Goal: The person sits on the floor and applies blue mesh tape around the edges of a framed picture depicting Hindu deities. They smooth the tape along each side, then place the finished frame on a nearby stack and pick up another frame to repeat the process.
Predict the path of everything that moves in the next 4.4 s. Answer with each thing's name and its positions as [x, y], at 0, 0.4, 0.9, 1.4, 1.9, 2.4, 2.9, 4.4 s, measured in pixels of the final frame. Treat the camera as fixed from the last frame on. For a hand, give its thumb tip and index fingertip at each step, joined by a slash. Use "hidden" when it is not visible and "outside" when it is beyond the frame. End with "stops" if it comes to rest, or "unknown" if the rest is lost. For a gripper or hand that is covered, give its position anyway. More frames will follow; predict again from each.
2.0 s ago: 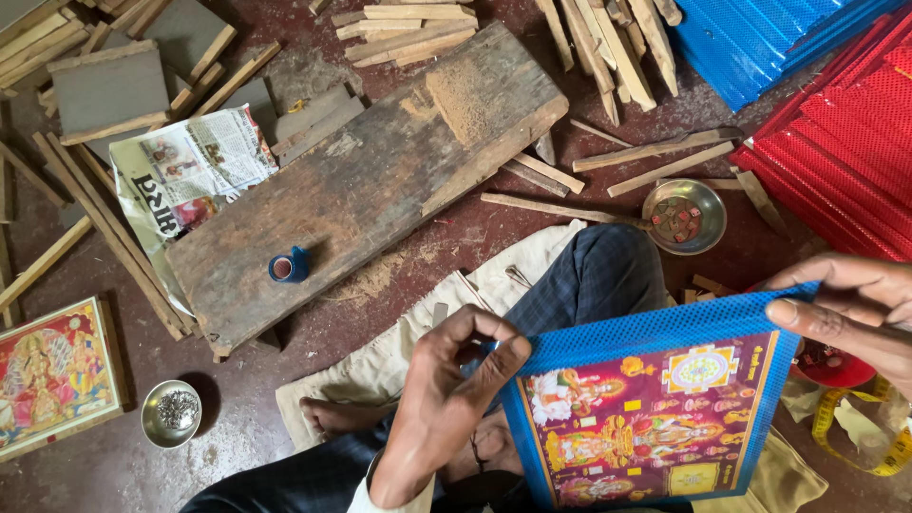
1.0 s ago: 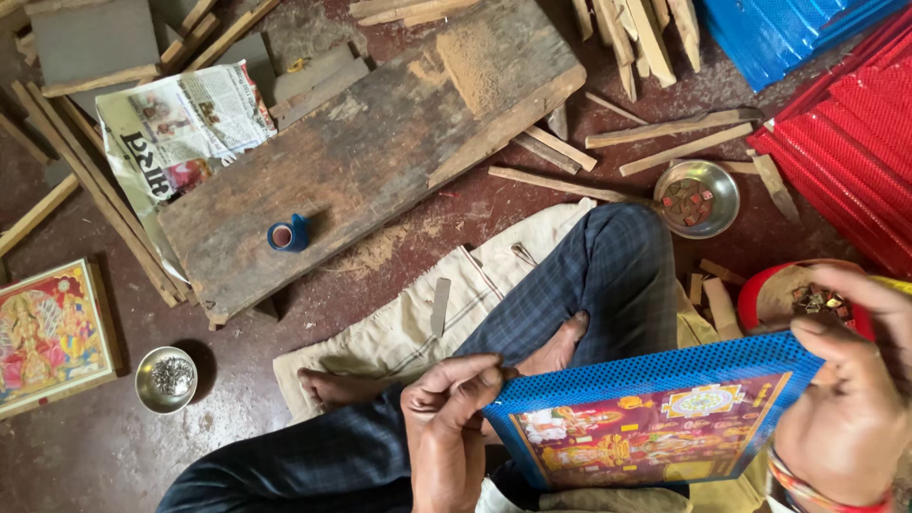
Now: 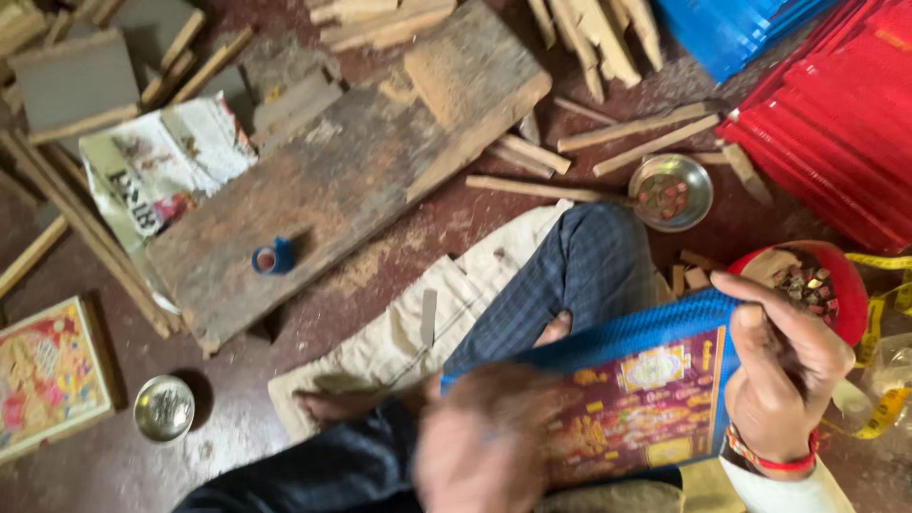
blue-edged purple deity picture frame: [598, 410] [577, 412] [554, 406] [584, 406] [575, 387] [566, 381] [569, 358] [596, 318]
left hand: [518, 405]/[518, 366] [642, 388]/[659, 348] [655, 408]/[659, 367] [373, 398]/[377, 384] [600, 306]/[611, 255] [434, 326]/[435, 308] [438, 289]/[440, 276] [478, 298]/[451, 274]
right hand: [753, 312]/[765, 282] [717, 312]/[707, 298] [742, 329]/[714, 341] [702, 277]/[686, 278] [647, 250]/[628, 241] [637, 239]/[614, 238] [703, 452]/[679, 421] [678, 192]/[660, 198]

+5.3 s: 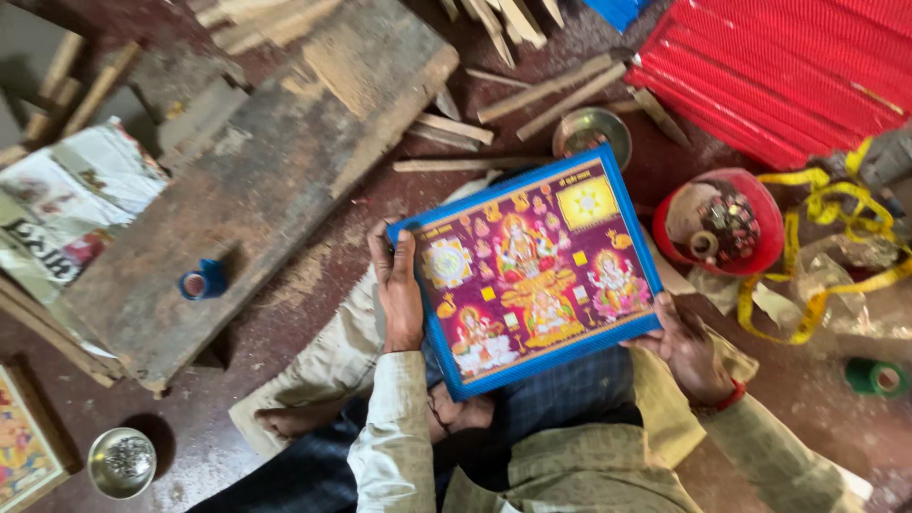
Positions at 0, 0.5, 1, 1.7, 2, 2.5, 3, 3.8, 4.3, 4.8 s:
blue-edged purple deity picture frame: [530, 274] [523, 278] [294, 153] [259, 173] [286, 168] [305, 172] [434, 197] outside outside outside
left hand: [400, 238]/[402, 226] [334, 196]/[381, 211] [202, 277]/[234, 241] [183, 300]/[210, 264] [208, 282]/[243, 252] [231, 282]/[263, 256] [317, 279]/[335, 282] [508, 37]/[483, 22] outside outside
right hand: [670, 306]/[645, 296] [658, 295]/[631, 294] [470, 159]/[439, 150] [436, 137]/[391, 143] [458, 138]/[413, 148] [472, 146]/[433, 156] [552, 230]/[556, 195] [613, 205]/[587, 216] [572, 268]/[578, 268] [567, 273]/[578, 278]

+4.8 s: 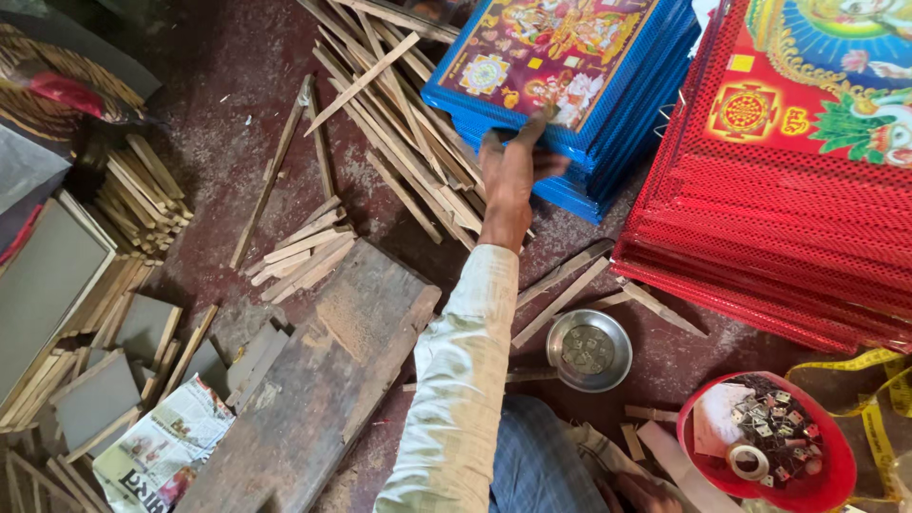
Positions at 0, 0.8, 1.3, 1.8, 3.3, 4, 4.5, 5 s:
blue-edged purple deity picture frame: [553, 40] [526, 55] hidden hidden hidden hidden hidden hidden
wood-edged red deity picture frame: outside outside outside outside [238, 487] [574, 459] [564, 477] [591, 494]
left hand: [540, 117]/[514, 130] [446, 374]/[457, 363] outside outside outside outside outside [405, 501]/[382, 452]
right hand: [606, 483]/[621, 491] [620, 483]/[628, 480] outside outside outside/[290, 440] outside/[740, 453] [646, 385]/[644, 319] [699, 406]/[686, 341]

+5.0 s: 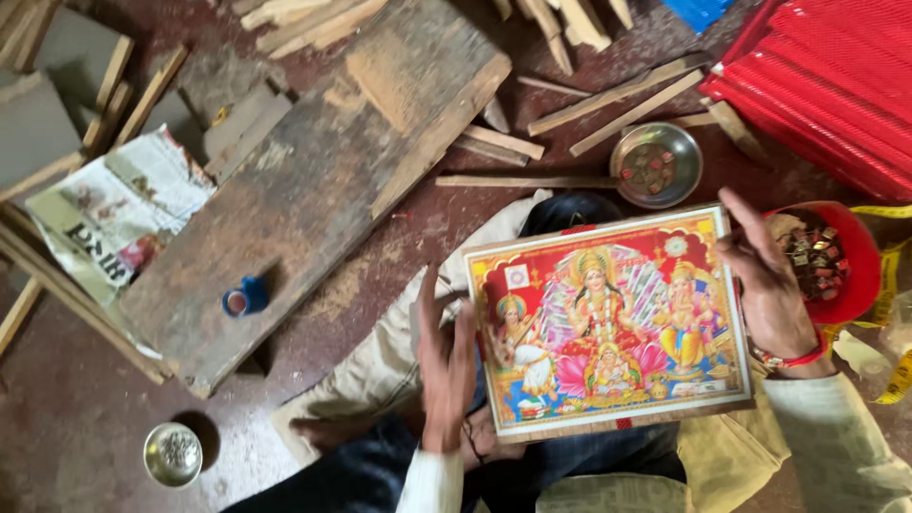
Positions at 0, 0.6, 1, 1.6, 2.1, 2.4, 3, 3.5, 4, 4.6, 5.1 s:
roll of blue mesh tape: [244, 298] [244, 298] [244, 298] [244, 298] [244, 298] [244, 298] [244, 298] [244, 298] [251, 291] [467, 348] [517, 360]
left hand: [469, 311]/[436, 275] [469, 270]/[466, 247] [462, 277]/[456, 253] [462, 298]/[457, 265] [462, 299]/[450, 268] [469, 302]/[454, 267] [472, 302]/[450, 263] [389, 308]/[367, 283] [264, 304]/[235, 294] [479, 386]/[469, 353] [547, 387]/[526, 353]
right hand: [724, 252]/[724, 200] [725, 249]/[711, 222] [695, 247]/[687, 226] [675, 227]/[666, 201] [732, 251]/[726, 230] [717, 250]/[709, 226] [721, 257]/[714, 232] [716, 261]/[711, 234] [658, 274]/[652, 241] [488, 353]/[466, 306] [582, 339]/[586, 283]

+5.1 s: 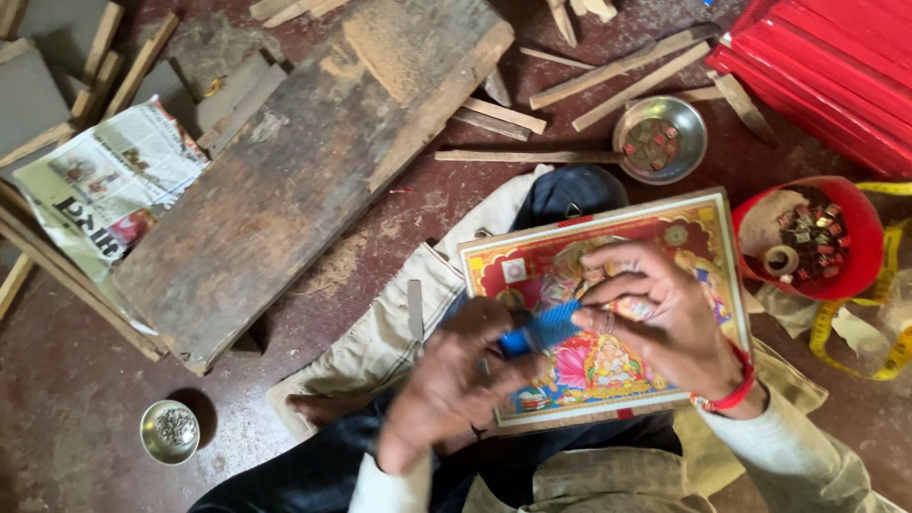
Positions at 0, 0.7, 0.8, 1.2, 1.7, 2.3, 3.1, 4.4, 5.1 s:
roll of blue mesh tape: [513, 341] [406, 246] [402, 245] [438, 235] [458, 221] [445, 230] [445, 230] [439, 236] [435, 241]
left hand: [542, 369]/[522, 334] [424, 253]/[408, 248] [424, 254]/[405, 244] [442, 240]/[436, 233] [466, 238]/[442, 233] [461, 241]/[436, 242] [466, 241]/[439, 241] [452, 249]/[440, 231] [450, 249]/[440, 236]
right hand: [580, 320]/[585, 263] [740, 194]/[778, 112] [745, 191]/[783, 107] [752, 188]/[796, 107] [760, 169]/[838, 82] [731, 179]/[820, 92] [732, 181]/[817, 93] [731, 186]/[770, 116] [714, 182]/[693, 164]

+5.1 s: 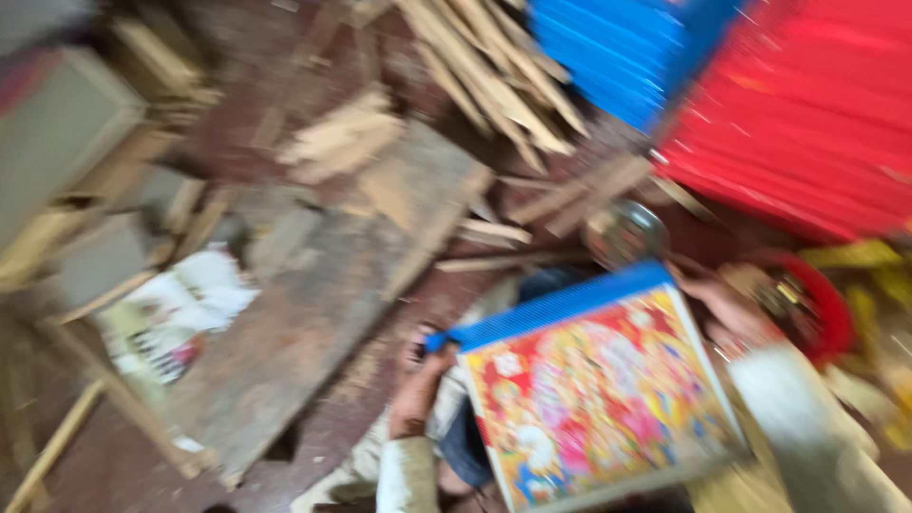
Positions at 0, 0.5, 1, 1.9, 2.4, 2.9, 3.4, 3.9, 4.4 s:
wood-edged red deity picture frame: [598, 399] [588, 398] [586, 405] [591, 404] [593, 411] [585, 406] [585, 412] [598, 408] [590, 407]
roll of blue mesh tape: [435, 342] [430, 338] [422, 348] [424, 350] [429, 350] [430, 348] [429, 351] [407, 360] [397, 360]
left hand: [450, 349]/[441, 338] [446, 344]/[436, 338] [438, 352]/[429, 345] [441, 354]/[429, 344] [448, 356]/[434, 352] [447, 353]/[433, 347] [435, 358]/[432, 343] [431, 360]/[408, 340] [426, 361]/[401, 337]
right hand: [675, 273]/[656, 259] [663, 240]/[668, 218] [408, 307]/[405, 271] [409, 318]/[414, 283] [620, 217]/[632, 201] [573, 264]/[582, 237] [454, 363]/[426, 331] [456, 365]/[427, 334] [405, 364]/[389, 334]

